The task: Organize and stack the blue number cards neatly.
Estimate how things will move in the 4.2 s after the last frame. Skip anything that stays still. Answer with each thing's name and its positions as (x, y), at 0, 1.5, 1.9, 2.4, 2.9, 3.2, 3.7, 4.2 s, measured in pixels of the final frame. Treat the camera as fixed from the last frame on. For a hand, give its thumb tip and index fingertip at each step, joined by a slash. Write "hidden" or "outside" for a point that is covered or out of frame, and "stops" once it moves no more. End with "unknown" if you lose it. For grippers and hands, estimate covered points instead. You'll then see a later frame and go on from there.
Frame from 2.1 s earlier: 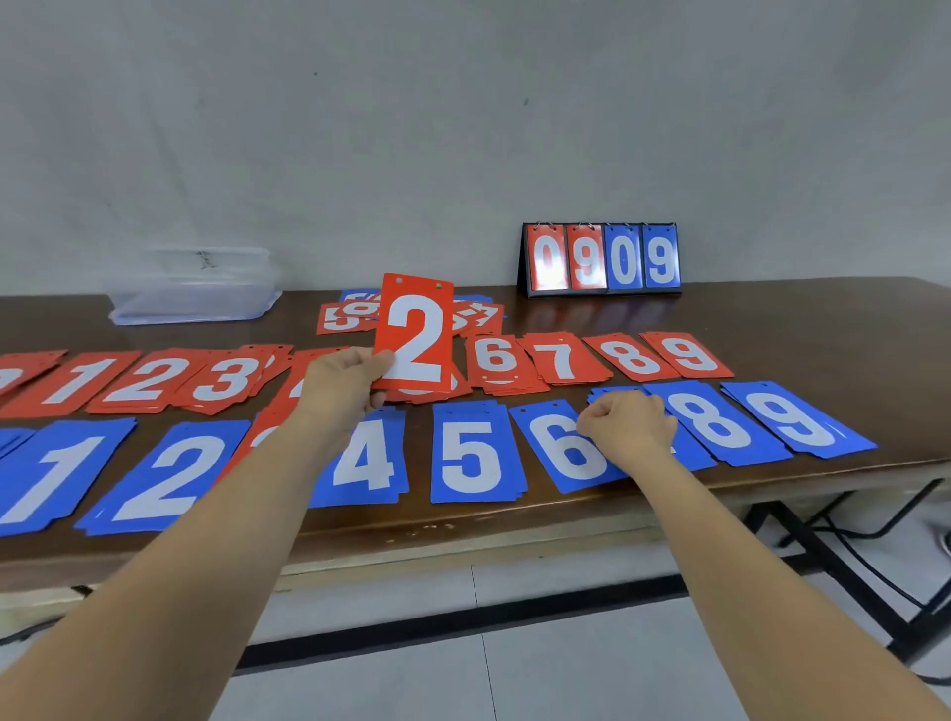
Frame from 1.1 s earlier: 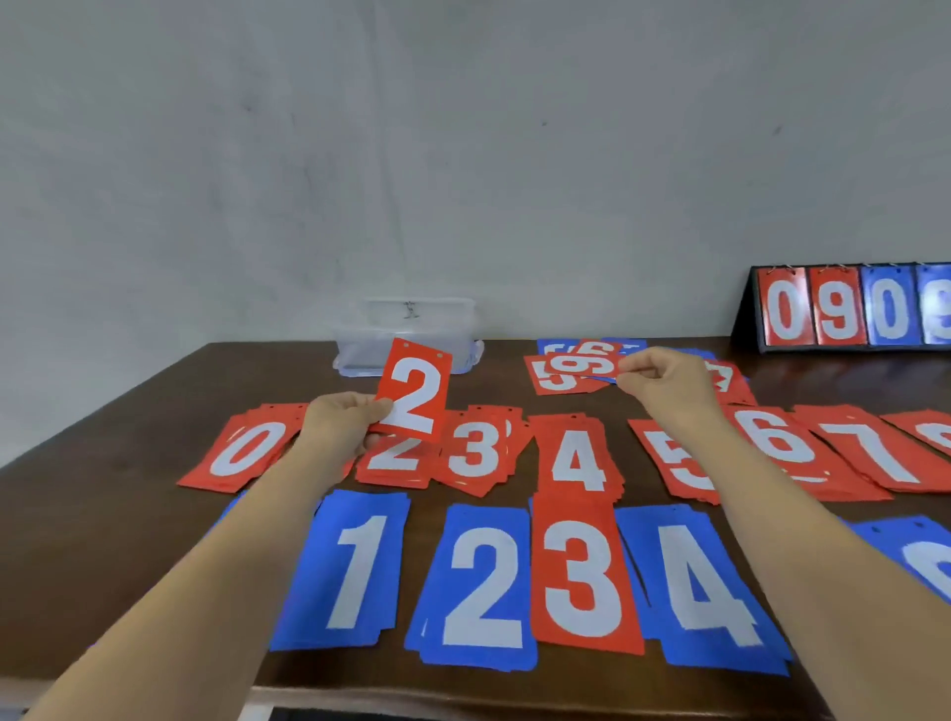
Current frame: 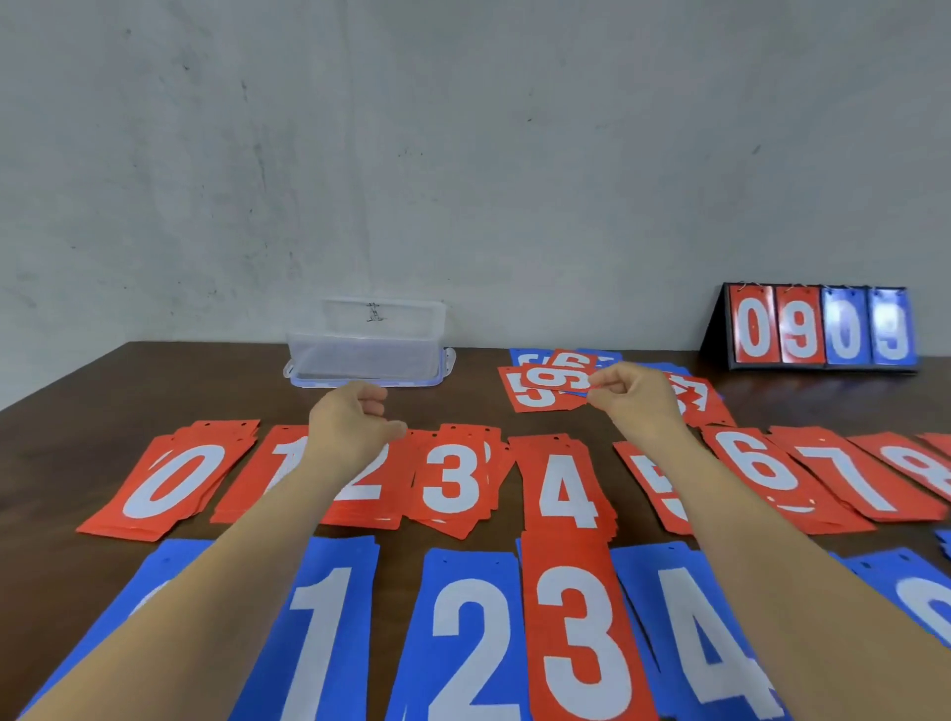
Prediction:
red number 9 card: hidden (593, 360) (499, 367) (488, 364) (554, 334) (506, 336) (491, 341) (492, 343)
red number 6 card: (556, 379) hidden (560, 375) (588, 319) (564, 377) (516, 377) (503, 380) (507, 387)
red number 9 card: (572, 361) (572, 361) (572, 361) (572, 361) (574, 363) (575, 364) (572, 383) (559, 388)
left hand: (402, 427)/(384, 397) (582, 356)/(580, 355) (480, 367)/(482, 374) (473, 361)/(469, 365) (563, 355)/(552, 366) (515, 364)/(508, 362) (503, 365)/(493, 365) (504, 374)/(498, 370)
right hand: (591, 389)/(588, 377) (620, 327)/(609, 314) (572, 384)/(586, 358) (612, 333)/(612, 325) (570, 348)/(578, 343) (587, 353)/(596, 342) (589, 372)/(589, 372) (560, 386)/(565, 352)

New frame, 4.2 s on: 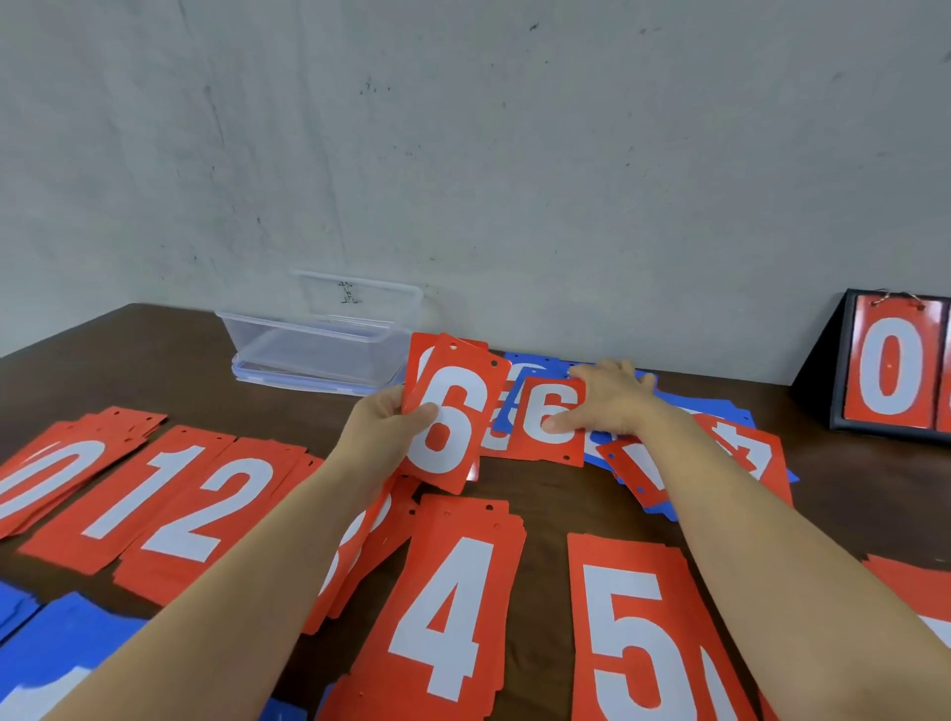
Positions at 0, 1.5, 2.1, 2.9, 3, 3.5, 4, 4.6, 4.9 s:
red number 9 card: (421, 360) (470, 344) (459, 339) (800, 426) (856, 446) outside (877, 496) (681, 454) (641, 442)
red number 6 card: (450, 418) (530, 398) (521, 391) (928, 520) outside outside outside (887, 675) (863, 603)
red number 9 card: (550, 416) (653, 366) (691, 368) outside outside outside stops
left hand: (438, 403)/(441, 392) (513, 384)/(497, 376) (502, 377)/(480, 365) (888, 490)/(836, 471) (946, 518)/(894, 495) outside (918, 504)/(869, 498) (697, 462)/(639, 443) (651, 448)/(602, 433)
right hand: (544, 419)/(570, 368) (660, 434)/(664, 426) (718, 439)/(706, 434) outside outside outside outside (905, 621)/(936, 652) (895, 574)/(916, 596)

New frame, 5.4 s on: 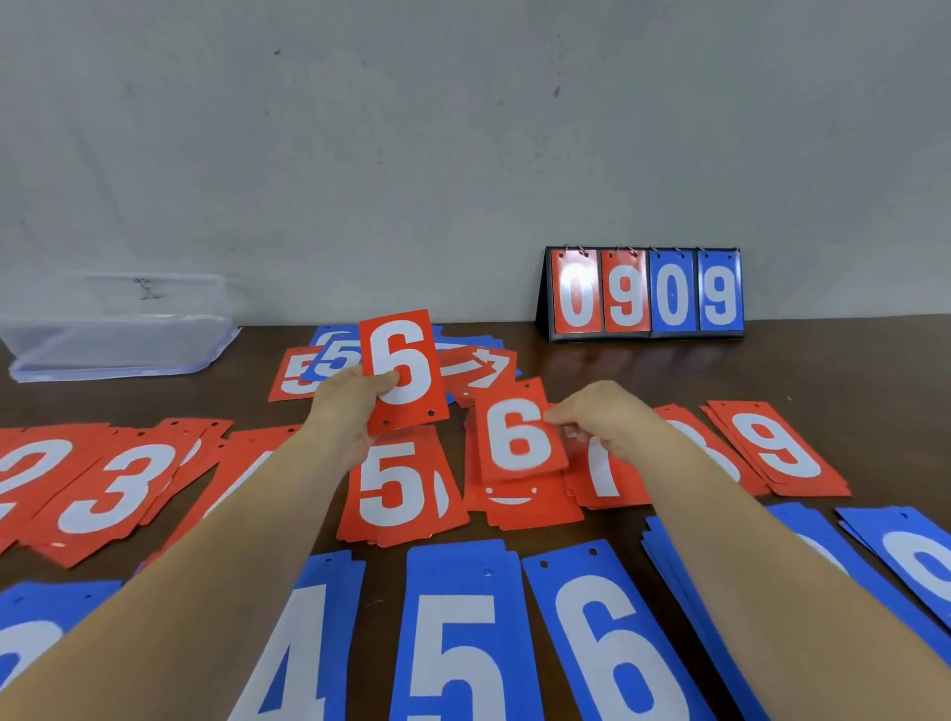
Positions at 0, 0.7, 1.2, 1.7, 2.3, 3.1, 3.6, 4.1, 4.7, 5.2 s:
red number 9 card: (403, 369) (425, 371) (443, 373) (496, 345) (531, 414) (724, 469) (836, 443) (779, 424) (772, 444) (783, 437)
red number 6 card: (517, 433) (517, 469) (513, 476) stops
left hand: (398, 365)/(374, 368) (419, 369)/(397, 369) (442, 372)/(421, 370) (482, 389)/(478, 383) (505, 343)/(498, 345) (547, 396)/(542, 401) (591, 394)/(585, 398) (602, 403)/(593, 406) (563, 395)/(557, 398) (496, 372)/(490, 374)
right hand: (546, 417)/(556, 426) (536, 443)/(549, 448) (513, 391)/(515, 405) (520, 361)/(523, 366) (548, 378)/(547, 385) (785, 477)/(775, 481) (902, 454)/(881, 446) (825, 418)/(821, 416) (814, 427)/(818, 433) (626, 362)/(624, 367)

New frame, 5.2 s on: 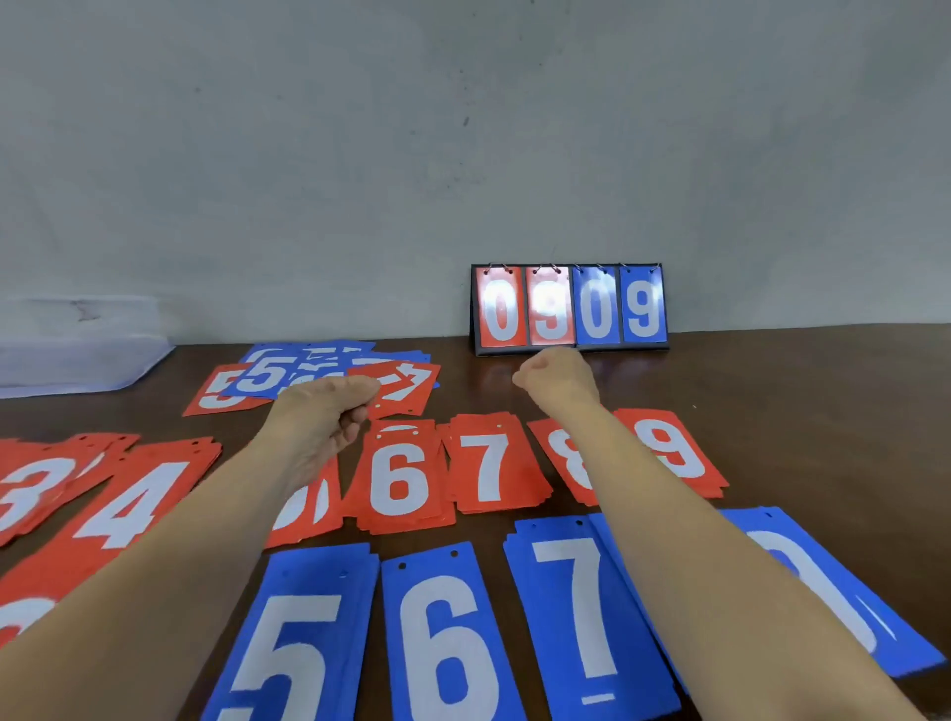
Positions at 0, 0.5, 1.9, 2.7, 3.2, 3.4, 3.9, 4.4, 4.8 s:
red number 7 card: (380, 381) (357, 387) (452, 309) (499, 345) (460, 337) (471, 334) (477, 335) (481, 332) (463, 325)
red number 4 card: (410, 382) (410, 382) (410, 382) (410, 382) (403, 373) (404, 374) (405, 376) (417, 370) (370, 340)
left hand: (376, 383)/(374, 385) (276, 372)/(275, 375) (348, 359)/(348, 363) (412, 398)/(366, 381) (410, 364)/(380, 361) (423, 398)/(368, 377) (418, 400)/(364, 374) (420, 398)/(384, 368) (368, 358)/(336, 321)
right hand: (520, 373)/(520, 378) (388, 377)/(417, 374) (434, 291)/(450, 298) (511, 326)/(511, 328) (475, 331)/(476, 329) (486, 329)/(487, 326) (495, 331)/(495, 328) (498, 327)/(501, 325) (480, 320)/(483, 321)

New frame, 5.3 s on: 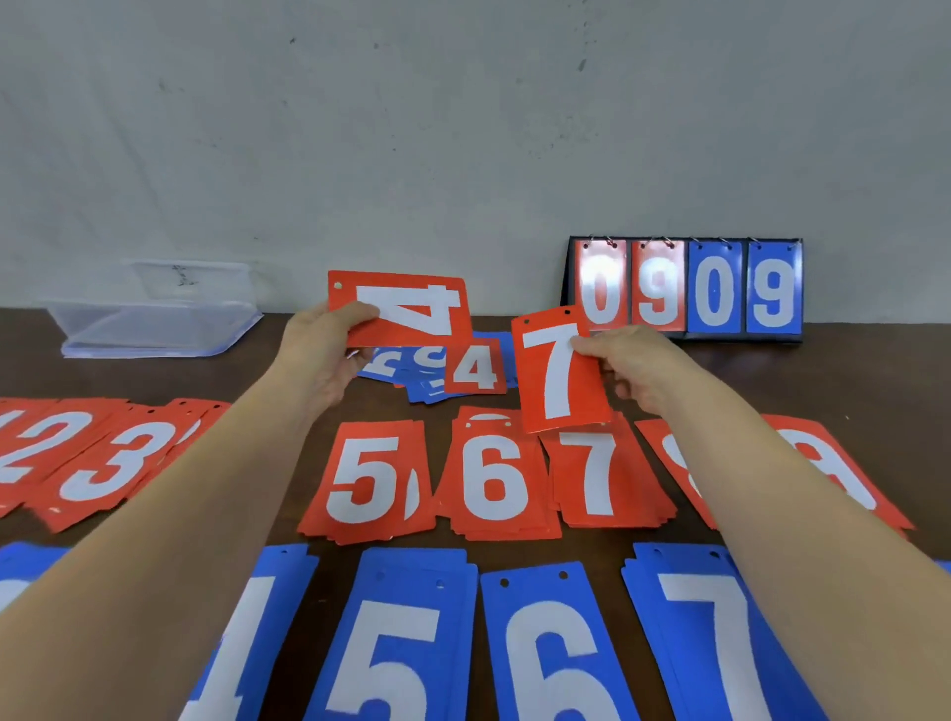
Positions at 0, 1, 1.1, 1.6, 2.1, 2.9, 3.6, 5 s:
red number 7 card: (559, 370) (566, 453) stops
red number 4 card: (401, 309) (239, 393) (207, 401) (233, 448) (247, 470) stops
red number 4 card: (475, 367) (475, 367) (475, 367) (475, 367) (475, 367) (473, 365) (408, 324) (328, 334)
blue number 3 card: hidden hidden hidden hidden hidden (371, 321) (371, 321) (366, 267)
left hand: (377, 312)/(370, 304) (229, 365)/(235, 365) (202, 370)/(211, 367) (242, 409)/(235, 399) (290, 396)/(277, 365) (343, 371)/(330, 345) (397, 331)/(399, 333) (318, 331)/(296, 302)
right hand: (569, 340)/(572, 348) (523, 401)/(542, 398) (495, 393)/(510, 397) (450, 385)/(455, 377) (480, 381)/(482, 380) (457, 367)/(512, 355) (427, 324)/(430, 327) (468, 264)/(472, 269)

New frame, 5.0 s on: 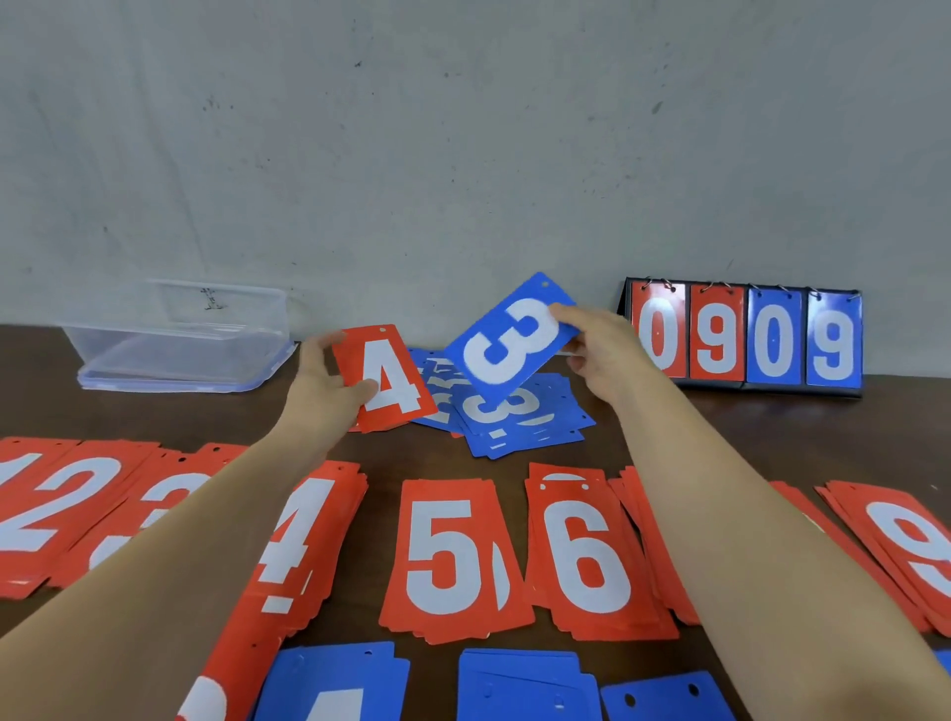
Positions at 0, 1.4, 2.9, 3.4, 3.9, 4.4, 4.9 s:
red number 4 card: (385, 378) (328, 362) (336, 369) (316, 365) (345, 362) (325, 346) (296, 363)
blue number 3 card: (510, 340) (388, 381) (383, 351) (353, 349) (360, 341) (335, 330) (179, 412)
blue number 3 card: (504, 404) (535, 339) (399, 395) (383, 389) (392, 361) (377, 338) (388, 354)
blue number 3 card: hidden (502, 402) (503, 392) (501, 374) (423, 394) (396, 387) (398, 390)
left hand: (377, 376)/(352, 342) (374, 384)/(361, 392) (386, 387)/(376, 395) (369, 381)/(357, 390) (383, 378)/(388, 390) (369, 389)/(367, 385) (326, 405)/(340, 404)
right hand: (545, 311)/(550, 317) (567, 334)/(570, 336) (554, 369)/(556, 393) (557, 342)/(556, 372) (474, 332)/(496, 361) (456, 317)/(447, 345) (430, 377)/(429, 382)

